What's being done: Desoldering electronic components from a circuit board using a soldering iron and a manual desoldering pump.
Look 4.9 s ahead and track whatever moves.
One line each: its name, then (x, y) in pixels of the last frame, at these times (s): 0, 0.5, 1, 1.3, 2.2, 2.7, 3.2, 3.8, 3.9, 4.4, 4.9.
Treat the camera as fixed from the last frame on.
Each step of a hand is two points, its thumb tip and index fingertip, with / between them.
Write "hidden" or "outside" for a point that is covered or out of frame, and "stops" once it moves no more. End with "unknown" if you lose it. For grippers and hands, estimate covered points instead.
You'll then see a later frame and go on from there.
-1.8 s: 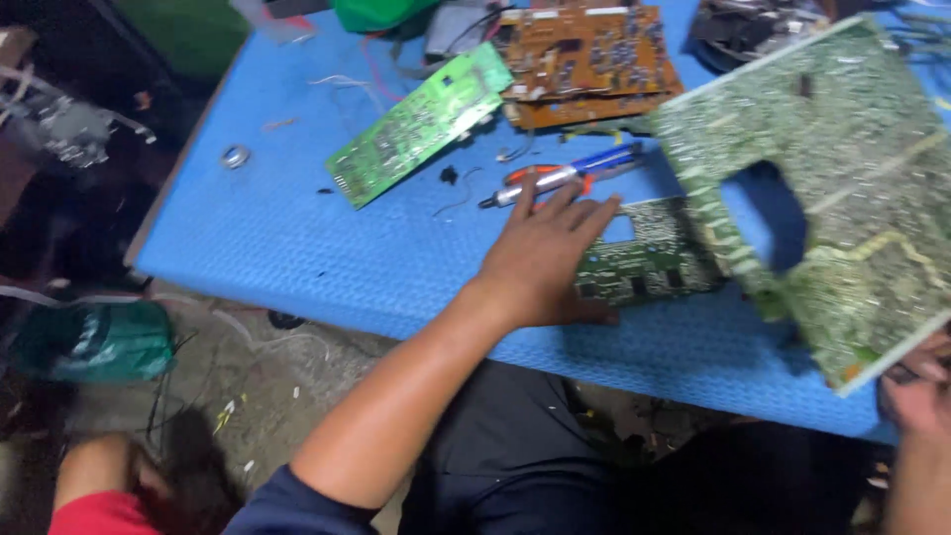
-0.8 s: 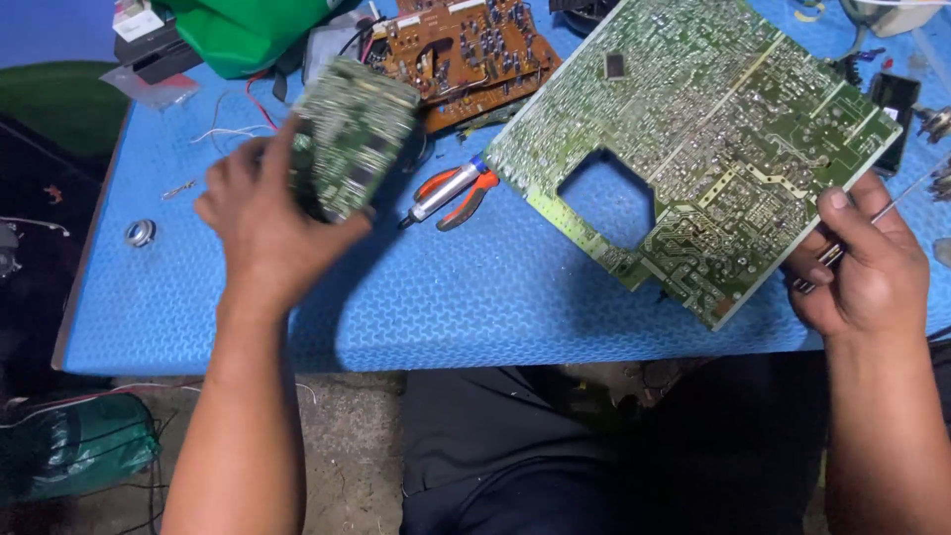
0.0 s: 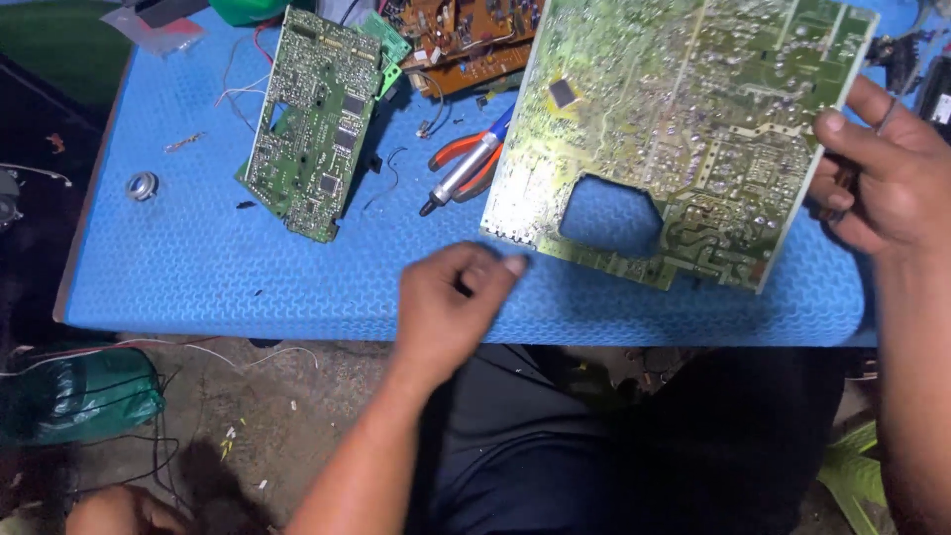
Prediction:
large green circuit board with cutout: (681, 126) (656, 96) (655, 79) (634, 118) outside outside (706, 63) (686, 65) stops
amber-handled screwdriver: (840, 186) (821, 155) (841, 128) (813, 153) (795, 176) (815, 173) (796, 176) (803, 167) (802, 166) (799, 173) (799, 177)
left hand: (520, 267)/(497, 278) (515, 252)/(518, 256) (514, 261)/(533, 263) (537, 254)/(544, 257) outside outside (672, 73)/outside outside outside outside outside
right hand: (822, 118)/(812, 78) (810, 83)/(798, 34) (831, 53)/(853, 60) (794, 101)/(780, 63) (816, 97)/(772, 93) (922, 84)/(797, 80) (809, 111)/(774, 156) (810, 105)/(781, 175) (811, 104)/(777, 173) (811, 105)/(778, 173) (809, 110)/(774, 180)

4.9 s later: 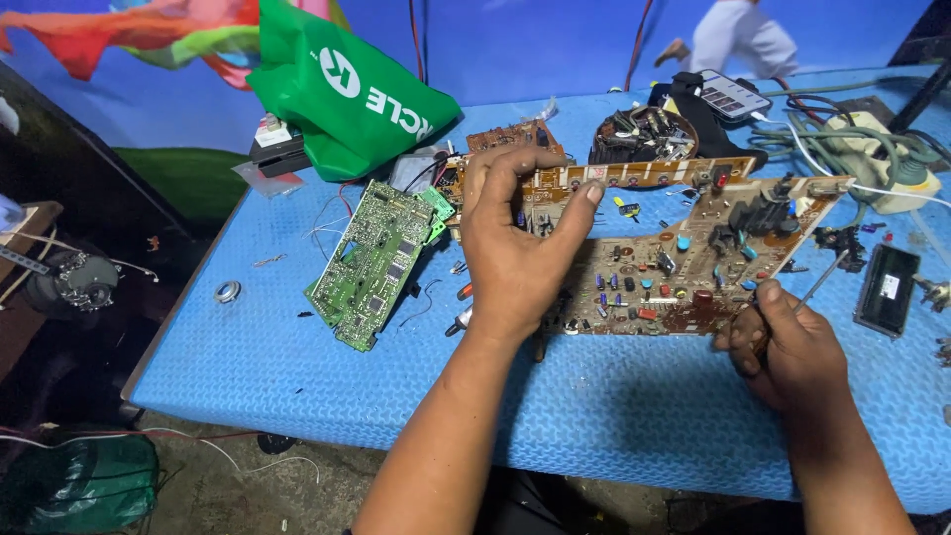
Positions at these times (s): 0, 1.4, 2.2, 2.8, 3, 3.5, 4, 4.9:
large green circuit board with cutout: (654, 253) (652, 255) (655, 255) (698, 315) (713, 360) (693, 391) (646, 300) (595, 342)
amber-handled screwdriver: (770, 336) (759, 345) (763, 341) (820, 378) (817, 387) (810, 414) (802, 444) (797, 343)
left hand: (594, 187)/(561, 166) (658, 202)/(546, 173) (658, 198)/(541, 176) (629, 336)/(515, 288) (599, 386)/(512, 340) (596, 465)/(467, 379) (537, 408)/(546, 387) (527, 405)/(517, 431)
right hand: (768, 283)/(749, 337) (762, 287)/(747, 314) (765, 284)/(742, 331) (884, 327)/(835, 347) (902, 345)/(819, 353) (861, 436)/(853, 392) (758, 406)/(783, 375) (766, 338)/(772, 307)

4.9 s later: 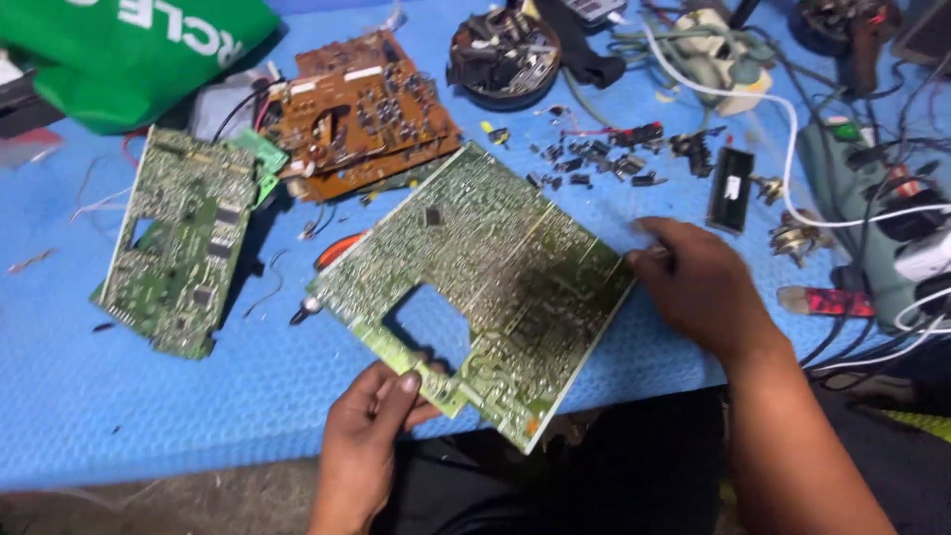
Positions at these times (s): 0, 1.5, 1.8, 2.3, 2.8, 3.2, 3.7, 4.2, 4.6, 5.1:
large green circuit board with cutout: (478, 290) (494, 293) (506, 287) (523, 287) (529, 291) stops
blue and silver desoldering pump: (308, 309) (308, 309) (308, 309) (308, 309) (308, 309) (308, 309) (361, 263) (268, 262) (391, 293) (387, 297)
blue-handled soldering iron: hidden (753, 251) (725, 307) (655, 387) (631, 317) (641, 305) (628, 307) (632, 314) (643, 319) (616, 357)
left hand: (412, 379)/(405, 409) (468, 396)/(437, 436) (472, 395)/(458, 430) (478, 397)/(478, 414) (471, 393)/(469, 411) (469, 400)/(491, 414) (332, 295)/(316, 277) (250, 304)/(252, 287) (405, 299)/(427, 281) (394, 310)/(419, 276)
right hand: (636, 258)/(639, 225) (802, 374)/(758, 302) (791, 339)/(766, 308) (694, 394)/(673, 372) (658, 307)/(637, 296) (678, 297)/(648, 291) (660, 303)/(637, 296) (657, 310)/(635, 295) (671, 316)/(650, 304) (640, 347)/(624, 335)

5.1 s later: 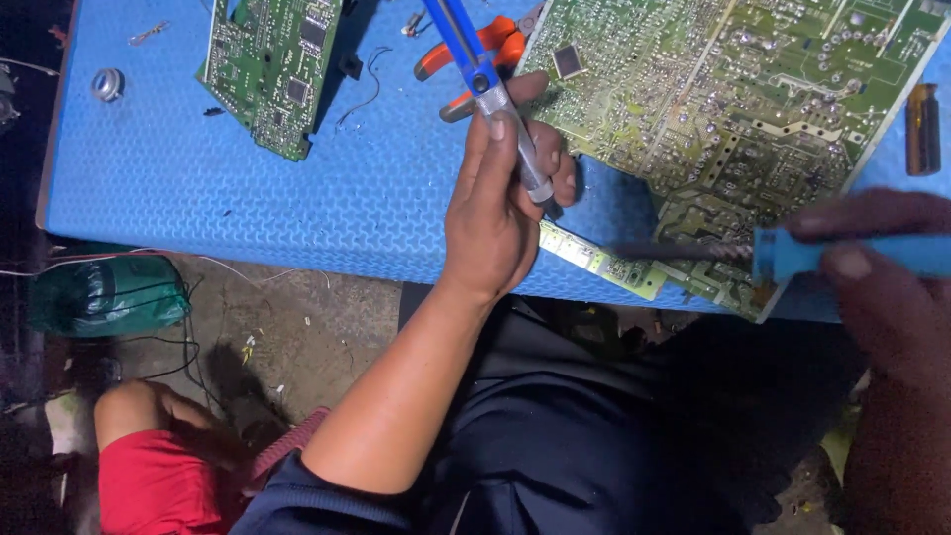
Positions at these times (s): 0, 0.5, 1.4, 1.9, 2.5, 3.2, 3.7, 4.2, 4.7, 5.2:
blue and silver desoldering pump: (493, 98) (490, 110) (484, 116) (488, 110) (493, 105) (486, 64) (468, 76) (548, 133) (603, 152) (635, 170)
blue-handled soldering iron: (785, 254) (769, 240) (737, 342) (695, 366) (684, 369) (689, 380) (665, 388) (658, 389) (662, 393) (656, 387)
left hand: (500, 125)/(540, 86) (508, 132)/(539, 121) (508, 136)/(532, 127) (486, 125)/(525, 80) (492, 121)/(529, 87) (448, 23)/outside outside/(484, 47) (547, 118)/(556, 78) (603, 170)/(646, 66) (643, 200)/(708, 88)
right hand: (833, 247)/(810, 227) (810, 217)/(794, 204) (756, 394)/(770, 341) (699, 433)/(718, 366) (676, 429)/(696, 384) (678, 424)/(707, 384) (652, 440)/(676, 401) (643, 440)/(667, 393) (648, 443)/(670, 403) (642, 446)/(661, 393)

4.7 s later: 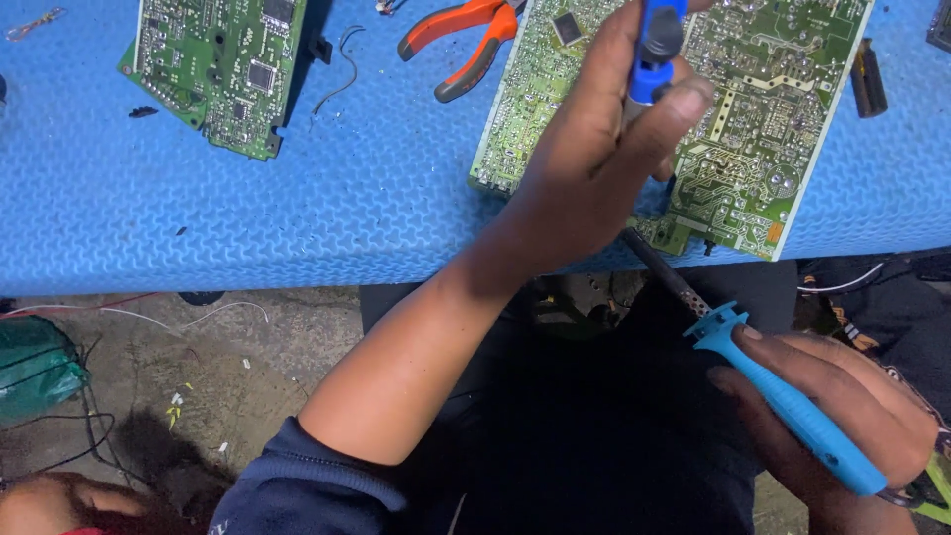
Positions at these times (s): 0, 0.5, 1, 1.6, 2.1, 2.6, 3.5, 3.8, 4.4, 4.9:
blue and silver desoldering pump: (642, 101) (687, 112) (671, 98) (595, 89) (588, 84) (587, 81) (574, 79) (575, 80) (575, 64) (654, 99)
blue-handled soldering iron: (722, 333) (718, 328) (738, 330) (731, 335) (737, 336) (731, 338) (732, 336) (732, 337) (740, 336) (743, 340)
left hand: (690, 101)/(703, 0) (743, 123)/(780, 12) (711, 103)/(745, 16) (615, 69)/outside (604, 62)/outside (606, 62)/outside (589, 56)/outside (588, 54)/outside outside/(583, 65) (695, 55)/(689, 14)
right hand: (717, 384)/(734, 340) (715, 388)/(727, 331) (741, 373)/(759, 336) (727, 380)/(751, 339) (736, 401)/(747, 328) (731, 407)/(738, 337) (731, 399)/(740, 338) (737, 404)/(739, 341) (748, 411)/(750, 344) (750, 415)/(742, 344)

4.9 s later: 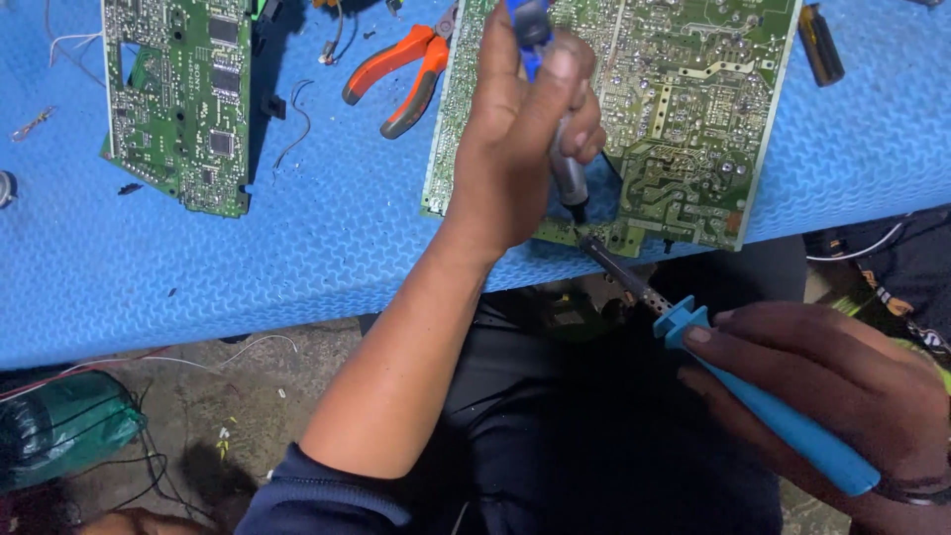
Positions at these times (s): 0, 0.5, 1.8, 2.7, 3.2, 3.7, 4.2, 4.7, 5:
large green circuit board with cutout: (617, 82) (617, 82) (617, 82) (617, 82) (617, 82) (617, 82) (617, 82) (589, 76) (623, 44)
blue and silver desoldering pump: (550, 104) (577, 107) (429, 109) (331, 165) (413, 161) (339, 139) (385, 141) (346, 134) (445, 176)
blue-handled soldering iron: (687, 327) (684, 328) (804, 270) (706, 205) (607, 200) (745, 258) (768, 234) (742, 158) (836, 85)
left hand: (572, 59)/(566, 19) (611, 77)/(622, 12) (382, 74)/(403, 17) (256, 125)/(269, 98) (350, 118)/(352, 96) (246, 107)/(291, 75) (389, 122)/(359, 73) (407, 162)/(384, 158) (482, 205)/(455, 150)
right hand: (704, 402)/(681, 331) (707, 404)/(683, 328) (768, 332)/(795, 310) (638, 308)/(635, 271) (546, 268)/(586, 239) (694, 295)/(680, 326) (694, 292)/(749, 249) (684, 242)/(717, 179) (758, 197)/(803, 109)

